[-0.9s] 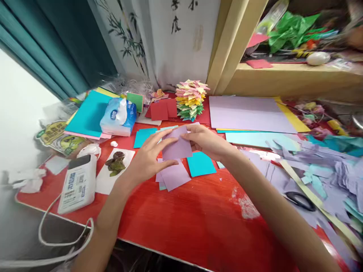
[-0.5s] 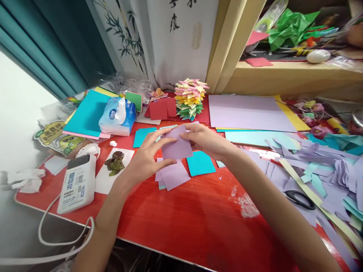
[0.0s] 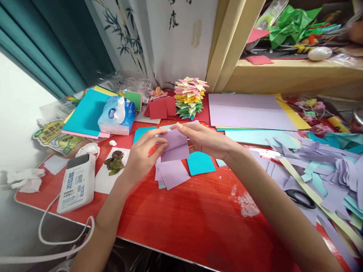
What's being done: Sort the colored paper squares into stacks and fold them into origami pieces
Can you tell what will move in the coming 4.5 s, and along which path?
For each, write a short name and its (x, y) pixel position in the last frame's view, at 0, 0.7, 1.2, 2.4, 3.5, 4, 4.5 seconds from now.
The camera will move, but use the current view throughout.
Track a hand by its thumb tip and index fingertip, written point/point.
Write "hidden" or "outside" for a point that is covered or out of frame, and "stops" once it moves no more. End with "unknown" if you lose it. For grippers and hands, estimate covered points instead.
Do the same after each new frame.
purple paper square: (175, 146) (198, 114) (195, 123) stops
stack of purple and light blue paper squares: (173, 175) (173, 175) (171, 171) (162, 151) (165, 145) (165, 147) (163, 148)
left hand: (166, 145)/(169, 145) (167, 184)/(168, 183) (170, 172)/(168, 155) (157, 152)/(153, 135) (150, 147)/(154, 144) (153, 149)/(158, 149) (157, 151)/(155, 139)
right hand: (175, 129)/(168, 136) (202, 117)/(207, 122) (199, 131)/(198, 123) (168, 149)/(168, 142) (171, 148)/(170, 139) (173, 151)/(171, 141) (174, 153)/(170, 146)

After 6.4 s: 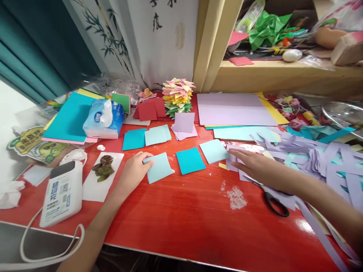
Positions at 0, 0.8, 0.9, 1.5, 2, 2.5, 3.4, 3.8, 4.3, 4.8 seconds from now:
pile of purple and blue paper scraps: hidden (317, 167) (319, 166) (298, 158) (281, 151) stops
left hand: (153, 160)/(154, 158) (153, 158)/(151, 151) (153, 156)/(151, 149) (156, 163)/(156, 149) (143, 148)/(142, 137) (136, 143)/(140, 139) (140, 146)/(142, 141) (140, 146)/(142, 143) (139, 147)/(141, 143) (138, 145)/(138, 145)

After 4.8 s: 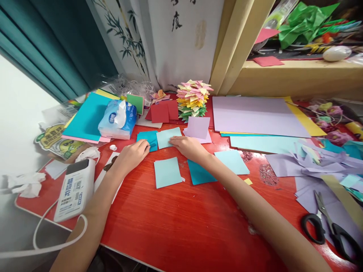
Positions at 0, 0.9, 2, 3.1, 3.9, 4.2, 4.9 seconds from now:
bunch of teal paper squares: (148, 140) (149, 140) (148, 140) (160, 142) (205, 110) (214, 113) (215, 115)
bunch of light blue paper squares: (168, 138) (168, 138) (168, 138) (168, 138) (168, 138) (175, 137) (178, 137)
left hand: (148, 148)/(148, 147) (152, 150)/(153, 144) (151, 150)/(152, 144) (149, 141)/(145, 125) (173, 145)/(175, 138) (173, 144)/(175, 138) (169, 141)/(178, 137)
right hand: (176, 143)/(168, 142) (176, 144)/(168, 142) (176, 143)/(168, 142) (165, 139)/(167, 146) (210, 112)/(210, 111) (217, 116)/(217, 114) (218, 117)/(218, 115)

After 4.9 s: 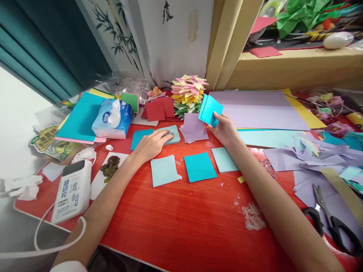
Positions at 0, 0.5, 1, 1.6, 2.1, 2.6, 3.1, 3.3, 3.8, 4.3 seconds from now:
bunch of teal paper squares: (210, 110) (211, 110) (210, 111) (210, 111) (210, 111) (193, 108) (139, 177) (134, 180) (126, 193) (126, 193)
bunch of light blue paper squares: (171, 134) (172, 134) (171, 135) (171, 135) (172, 135) (127, 107) (56, 122) (62, 135) (121, 154) (173, 172)
left hand: (165, 139)/(174, 134) (171, 141)/(172, 137) (169, 140)/(172, 137) (161, 138)/(175, 131) (169, 139)/(172, 135) (122, 110)/(106, 92) (58, 133)/(13, 110) (63, 144)/(22, 124) (118, 152)/(116, 136) (159, 155)/(158, 153)
right hand: (214, 113)/(214, 111) (214, 113)/(214, 111) (213, 113)/(214, 111) (213, 113)/(214, 112) (213, 113)/(213, 111) (197, 110)/(196, 107) (144, 173)/(144, 169) (144, 173)/(141, 170) (130, 160)/(129, 152) (177, 168)/(179, 173)

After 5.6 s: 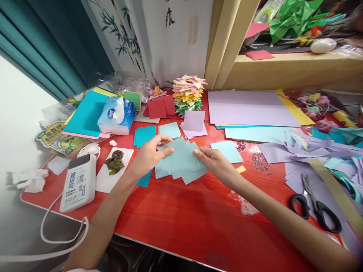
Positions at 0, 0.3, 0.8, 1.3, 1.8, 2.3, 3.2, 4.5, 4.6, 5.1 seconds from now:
bunch of light blue paper squares: (183, 159) (188, 161) (180, 165) (143, 168) (140, 172) stops
light blue paper square: hidden hidden hidden hidden hidden hidden (172, 131) (165, 148) (143, 150) (140, 174)
light blue paper square: hidden hidden hidden hidden hidden hidden hidden (196, 146) (199, 146) (171, 130)
left hand: (176, 148)/(173, 142) (181, 149)/(187, 145) (175, 153)/(177, 150) (141, 156)/(139, 158) (136, 161)/(134, 159) (172, 138)/(174, 132) (169, 131)/(170, 133) (161, 148)/(151, 151) (138, 150)/(133, 157) (134, 173)/(130, 174)
right hand: (194, 151)/(195, 163) (195, 151)/(190, 157) (188, 160)/(185, 164) (187, 161)/(183, 161) (176, 186)/(167, 176) (171, 195)/(163, 180) unknown

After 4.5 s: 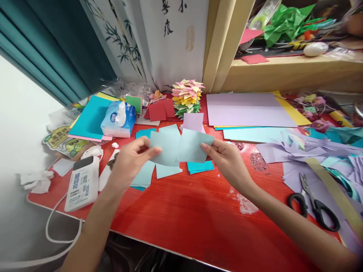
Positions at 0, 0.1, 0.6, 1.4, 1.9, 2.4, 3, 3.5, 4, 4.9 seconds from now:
stack of purple and light blue paper squares: (168, 170) (168, 170) (168, 170) (155, 169) (164, 158) (167, 156) stops
bunch of teal paper squares: (140, 188) (140, 188) (140, 188) (140, 188) (125, 185) (152, 163) (152, 178) (152, 177) (146, 181) (154, 182)
bunch of light blue paper squares: (143, 175) (143, 175) (143, 175) (141, 180) (138, 174) (151, 171) (151, 181) (152, 180) (146, 181) (153, 178)
light blue paper square: (164, 149) (143, 151) (141, 175) (142, 178) (139, 172) (152, 171) hidden hidden hidden hidden
light blue paper square: (193, 147) (196, 146) (170, 132) (166, 134) stops
left hand: (160, 148)/(151, 152) (139, 151)/(134, 157) (136, 174)/(131, 174) (142, 175)/(139, 169) (133, 165)/(139, 162) (144, 176)/(139, 160) (151, 184)/(140, 164) (153, 181)/(146, 165) (146, 182)/(148, 179) (149, 184)/(149, 176)
right hand: (203, 144)/(202, 154) (204, 143)/(206, 154) (176, 128)/(185, 132) (153, 181)/(150, 159) (158, 175)/(155, 156) (163, 171)/(162, 170) (160, 179)/(159, 164) (162, 179)/(157, 167) (165, 174)/(158, 167) (162, 181)/(155, 180)

